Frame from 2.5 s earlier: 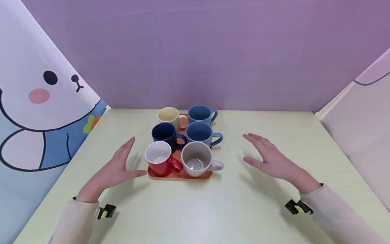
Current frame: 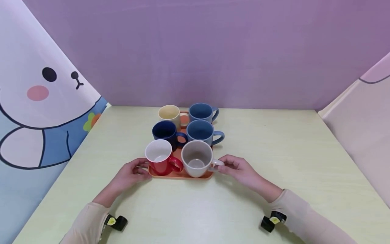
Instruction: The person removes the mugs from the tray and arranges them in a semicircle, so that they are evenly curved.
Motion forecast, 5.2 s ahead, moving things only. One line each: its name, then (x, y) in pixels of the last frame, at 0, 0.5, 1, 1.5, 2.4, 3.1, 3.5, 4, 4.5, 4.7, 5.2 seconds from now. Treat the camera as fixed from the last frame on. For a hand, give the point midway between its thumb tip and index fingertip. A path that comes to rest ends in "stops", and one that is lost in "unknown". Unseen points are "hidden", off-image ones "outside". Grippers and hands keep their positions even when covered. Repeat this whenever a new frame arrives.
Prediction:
light gray mug: (197, 159) (197, 158) (198, 158) (201, 157) (221, 151) (240, 142) (248, 137) (256, 129) (262, 124) (262, 122) (266, 118)
right hand: (216, 168) (216, 167) (217, 168) (222, 165) (241, 159) (262, 150) (269, 144) (276, 136) (281, 130) (282, 129) (284, 124)

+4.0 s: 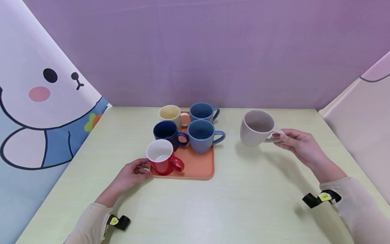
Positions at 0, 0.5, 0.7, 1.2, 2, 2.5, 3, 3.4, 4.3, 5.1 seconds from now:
light gray mug: (257, 128) (262, 123) (263, 122) (266, 117) (268, 113) (270, 112) (268, 113) stops
right hand: (277, 135) (282, 130) (283, 128) (285, 124) (286, 117) (287, 115) (285, 115) (285, 117) (285, 120) (287, 119)

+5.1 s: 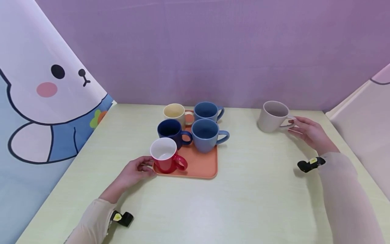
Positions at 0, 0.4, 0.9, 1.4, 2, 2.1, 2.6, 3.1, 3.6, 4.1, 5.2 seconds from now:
right hand: (293, 120) (300, 124) (293, 128) (276, 134) (257, 140) (253, 141) (238, 142) (228, 140) (223, 137) stops

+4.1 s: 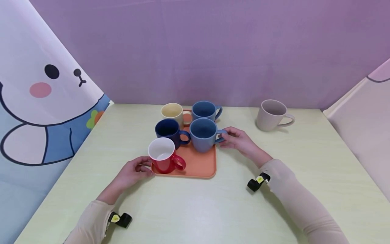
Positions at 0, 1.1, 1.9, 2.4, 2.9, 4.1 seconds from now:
steel blue mug: (203, 135) (204, 135) (211, 133) (219, 132) (232, 132) (264, 132)
right hand: (220, 134) (221, 135) (229, 134) (236, 133) (251, 134) (283, 138)

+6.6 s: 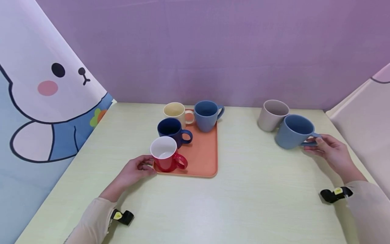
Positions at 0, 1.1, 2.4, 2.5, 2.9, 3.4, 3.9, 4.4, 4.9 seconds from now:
right hand: (314, 139) (315, 139) (305, 135) (301, 134) (283, 135) (264, 136) (249, 133) (238, 128) (229, 121)

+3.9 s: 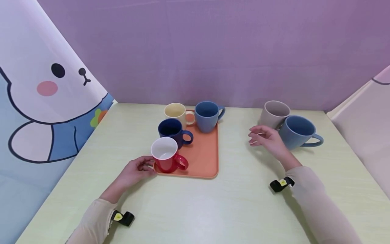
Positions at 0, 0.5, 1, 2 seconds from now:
right hand: (250, 134) (239, 129) (230, 122) (222, 110)

